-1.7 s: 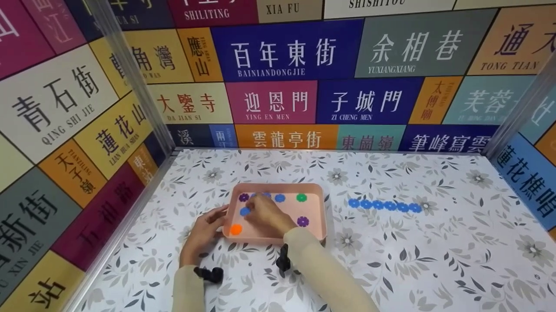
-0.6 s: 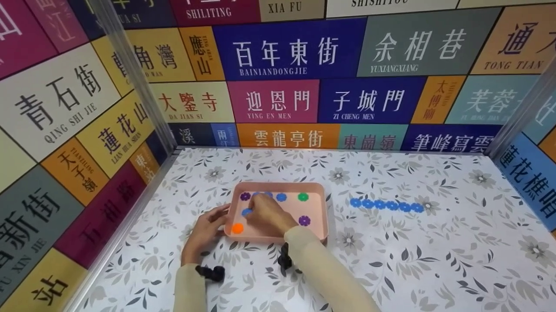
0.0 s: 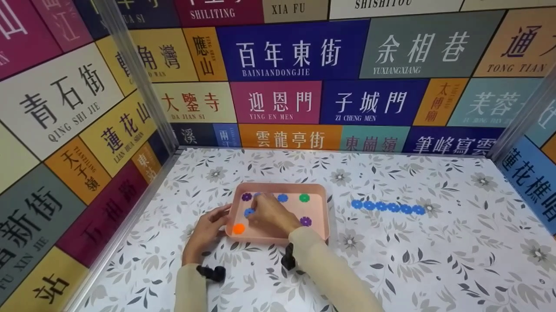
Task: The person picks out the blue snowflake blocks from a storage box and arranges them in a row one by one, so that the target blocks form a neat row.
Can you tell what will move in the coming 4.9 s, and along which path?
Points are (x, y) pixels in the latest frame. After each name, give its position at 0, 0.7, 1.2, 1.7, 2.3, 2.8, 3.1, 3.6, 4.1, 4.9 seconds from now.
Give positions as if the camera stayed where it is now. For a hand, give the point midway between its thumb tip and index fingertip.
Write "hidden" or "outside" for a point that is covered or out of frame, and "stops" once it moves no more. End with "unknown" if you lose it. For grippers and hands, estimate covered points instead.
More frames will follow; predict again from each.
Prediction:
blue snowflake block: (249, 212) (259, 208) (284, 204) (312, 199) (356, 180) (399, 178) (417, 184) (428, 198) (431, 208) (432, 210)
right hand: (255, 211) (264, 206) (291, 202) (320, 197) (363, 180) (407, 177) (423, 182) (433, 198) (437, 207) (438, 204)

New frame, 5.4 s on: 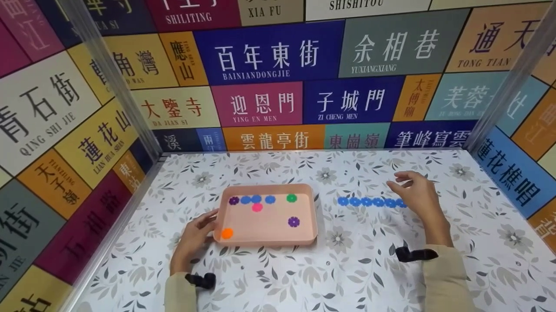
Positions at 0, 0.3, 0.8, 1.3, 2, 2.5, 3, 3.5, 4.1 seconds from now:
right hand: (396, 174) (379, 170) (354, 172) (325, 182) (298, 193) (289, 185) (280, 190) (277, 199) (276, 199)

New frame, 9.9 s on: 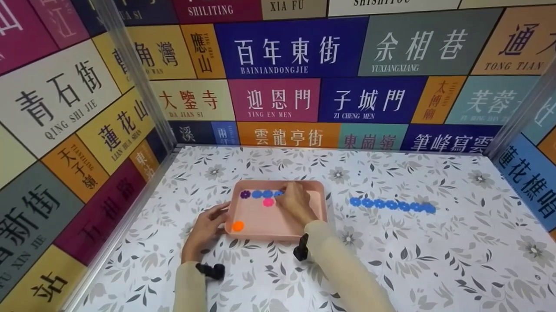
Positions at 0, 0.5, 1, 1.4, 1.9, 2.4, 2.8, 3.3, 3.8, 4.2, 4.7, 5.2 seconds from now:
blue snowflake block: (279, 194) (279, 194) (279, 194) (279, 194) (281, 195) (280, 198) (280, 199) (281, 201) (279, 203) (278, 204) (282, 202) (297, 195)
right hand: (285, 191) (284, 191) (283, 190) (284, 190) (284, 189) (284, 194) (284, 197) (284, 199) (285, 199) (284, 202) (288, 199) (303, 193)

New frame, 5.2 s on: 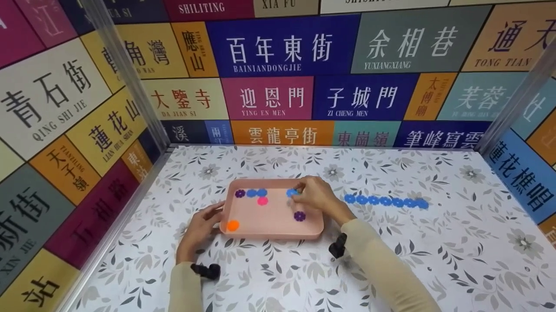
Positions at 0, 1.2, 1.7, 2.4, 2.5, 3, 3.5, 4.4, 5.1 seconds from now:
blue snowflake block: (292, 193) (379, 184) (418, 189) (438, 203) stops
right hand: (298, 191) (386, 183) (423, 187) (443, 201) (443, 202) (442, 203) (426, 179) (345, 158) (297, 165)

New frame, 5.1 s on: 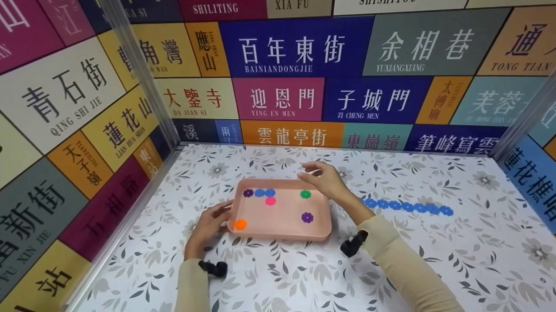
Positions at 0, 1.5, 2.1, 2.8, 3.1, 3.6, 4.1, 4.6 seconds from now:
right hand: (306, 166) (277, 183) stops

